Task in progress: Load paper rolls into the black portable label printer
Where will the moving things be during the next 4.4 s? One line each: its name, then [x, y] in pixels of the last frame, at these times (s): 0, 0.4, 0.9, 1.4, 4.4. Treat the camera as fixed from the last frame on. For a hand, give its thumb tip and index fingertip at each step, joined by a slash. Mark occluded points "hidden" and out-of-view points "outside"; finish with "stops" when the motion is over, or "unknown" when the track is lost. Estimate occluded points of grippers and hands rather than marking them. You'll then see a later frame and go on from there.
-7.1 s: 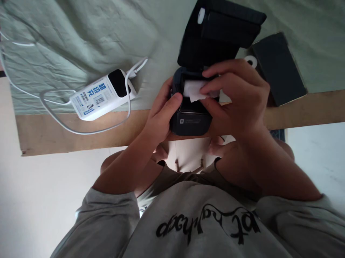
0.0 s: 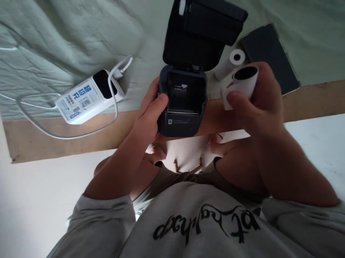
thin paper roll with wide black core: [241, 86] [230, 85] [216, 88] stops
thick paper roll with narrow core: [230, 64] [230, 64] [230, 64] [230, 62] [181, 126]
left hand: [163, 89]/[176, 83] [163, 90]/[175, 84] [164, 89]/[175, 83] [164, 88]/[174, 85] [182, 115]/[159, 68]
right hand: [225, 95]/[230, 82] [217, 97]/[222, 78] [216, 96]/[218, 76] [227, 80]/[226, 50] [272, 73]/[281, 46]

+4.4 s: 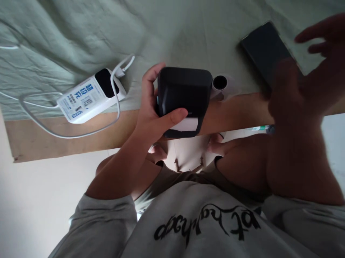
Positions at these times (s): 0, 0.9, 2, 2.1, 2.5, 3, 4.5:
black portable label printer: [184, 100] [187, 101] [187, 99] [186, 98] [181, 95] [190, 92] [186, 98]
thick paper roll with narrow core: [185, 125] [186, 124] [186, 121] [186, 120] [178, 117] [191, 100] [258, 57]
black smartphone: [268, 56] [269, 54] [280, 53] stops
left hand: [186, 114]/[163, 66] [193, 106]/[168, 66] [163, 82]/[178, 80] [159, 79]/[176, 79] [150, 80]/[169, 78] [168, 81]/[177, 76] [167, 88]/[177, 78]
right hand: [277, 71]/[288, 43] [255, 87]/[293, 36] [197, 105]/[186, 82] [199, 106]/[187, 81] [194, 108]/[180, 72] [222, 66]/[215, 66] [237, 72]/[244, 57]

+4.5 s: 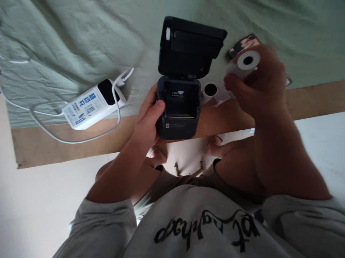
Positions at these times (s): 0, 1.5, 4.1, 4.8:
thin paper roll with wide black core: [210, 93] [210, 97] [181, 127] [179, 125]
thick paper roll with narrow core: [243, 67] [230, 68] stops
left hand: [162, 97]/[171, 87] [163, 97]/[171, 91] [175, 110]/[171, 91] [157, 97]/[166, 92]
right hand: [225, 80]/[230, 68] [206, 105]/[202, 89] [187, 117]/[189, 81] [187, 115]/[189, 79]

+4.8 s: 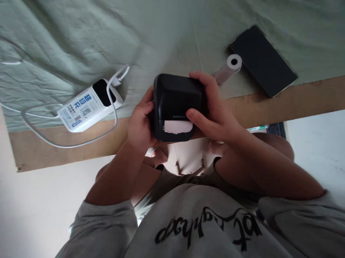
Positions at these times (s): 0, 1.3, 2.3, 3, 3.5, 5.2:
thin paper roll with wide black core: [178, 127] [180, 108] hidden [209, 93] stops
thick paper roll with narrow core: [229, 70] [229, 70] [229, 70] [229, 70] [227, 73] [180, 115]
left hand: [155, 97]/[164, 92] [163, 104]/[169, 87] [165, 104]/[171, 89] [163, 106]/[170, 90] [163, 107]/[168, 90] [177, 126]/[162, 79]
right hand: [186, 117]/[188, 78] [185, 90]/[186, 90] unknown

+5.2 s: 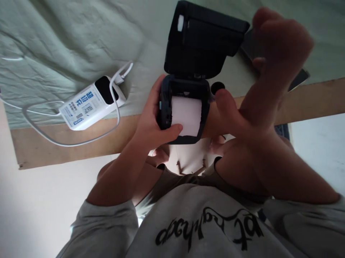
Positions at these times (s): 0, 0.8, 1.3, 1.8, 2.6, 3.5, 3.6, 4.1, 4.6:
black portable label printer: [184, 108] [182, 106] [183, 100] [181, 99] [180, 104] stops
thick paper roll with narrow core: [186, 113] [183, 128] [185, 125] [181, 122] [183, 105] [265, 57] [275, 52] [242, 69] [244, 67]
left hand: [182, 126]/[167, 75] [178, 110]/[170, 90] [161, 101]/[173, 83] [152, 95]/[161, 99] [160, 96]/[172, 86] stops
right hand: [225, 98]/[247, 43] [191, 114]/[217, 129] [192, 110]/[212, 124] [191, 113]/[214, 124] [226, 70]/[208, 91] unknown

